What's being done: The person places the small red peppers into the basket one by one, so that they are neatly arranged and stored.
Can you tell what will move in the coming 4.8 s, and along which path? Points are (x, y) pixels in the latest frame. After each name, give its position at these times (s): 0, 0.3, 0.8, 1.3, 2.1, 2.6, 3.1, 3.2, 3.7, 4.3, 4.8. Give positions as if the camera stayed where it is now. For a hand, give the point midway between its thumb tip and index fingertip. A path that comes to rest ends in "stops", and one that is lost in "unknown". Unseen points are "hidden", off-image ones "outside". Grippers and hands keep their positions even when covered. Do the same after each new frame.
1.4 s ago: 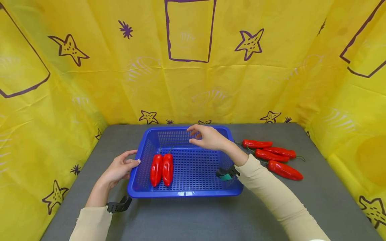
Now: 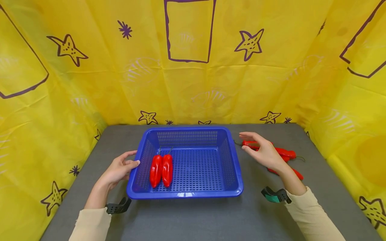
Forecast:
red pepper: (293, 173) (293, 173) (293, 173) (293, 173) (293, 173) (284, 172) (285, 171) (285, 171) (284, 170) (284, 170) (282, 167)
right hand: (240, 141) (252, 145) (267, 150) (280, 155) (289, 162) (286, 167) (283, 167) (282, 168) (281, 168) (281, 167) (280, 165)

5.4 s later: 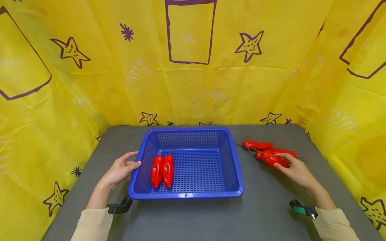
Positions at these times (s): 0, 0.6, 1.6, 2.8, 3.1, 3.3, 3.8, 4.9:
red pepper: (276, 161) (270, 154) (258, 144) (239, 133) (233, 132) (228, 132) (214, 135) (195, 149)
right hand: (275, 161) (267, 153) (257, 142) (237, 127) (231, 125) (226, 124) (211, 128) (190, 141)

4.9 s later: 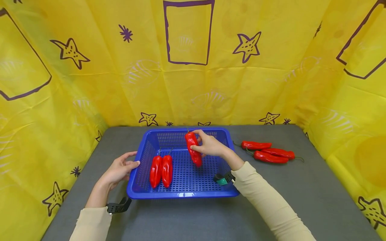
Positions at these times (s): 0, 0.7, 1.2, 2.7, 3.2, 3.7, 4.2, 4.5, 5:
red pepper: (194, 149) (188, 157) (186, 160) (180, 170) stops
right hand: (189, 141) (183, 148) (181, 152) (175, 162) (175, 162) (176, 159) (179, 149) (182, 140) (195, 133)

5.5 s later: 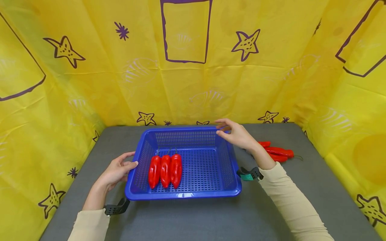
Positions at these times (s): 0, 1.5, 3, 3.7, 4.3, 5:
red pepper: (276, 158) (276, 158) (267, 157) (266, 159) stops
right hand: (214, 128) (257, 141) (263, 154) (264, 158) (264, 161) (263, 162)

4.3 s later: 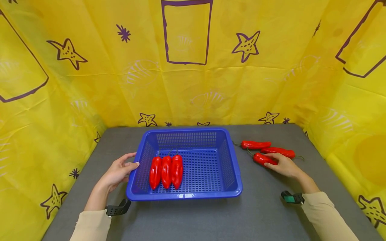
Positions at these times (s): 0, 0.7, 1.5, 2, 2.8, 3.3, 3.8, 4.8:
red pepper: (267, 161) (265, 161) (266, 157) (260, 151) (252, 143) (241, 141) (230, 138) (209, 146)
right hand: (264, 161) (263, 162) (262, 152) (255, 143) (246, 134) (236, 131) (225, 129) (203, 136)

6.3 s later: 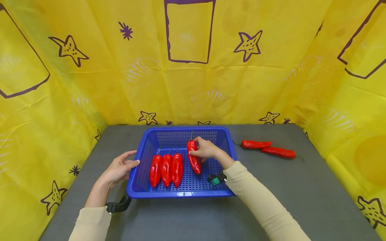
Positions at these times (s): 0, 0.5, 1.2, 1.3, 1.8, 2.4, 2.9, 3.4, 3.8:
red pepper: (194, 157) (192, 163) (191, 167) (191, 168) stops
right hand: (189, 149) (188, 155) (186, 160) (186, 161) (185, 162) (186, 160) (186, 161) (188, 156) (188, 149)

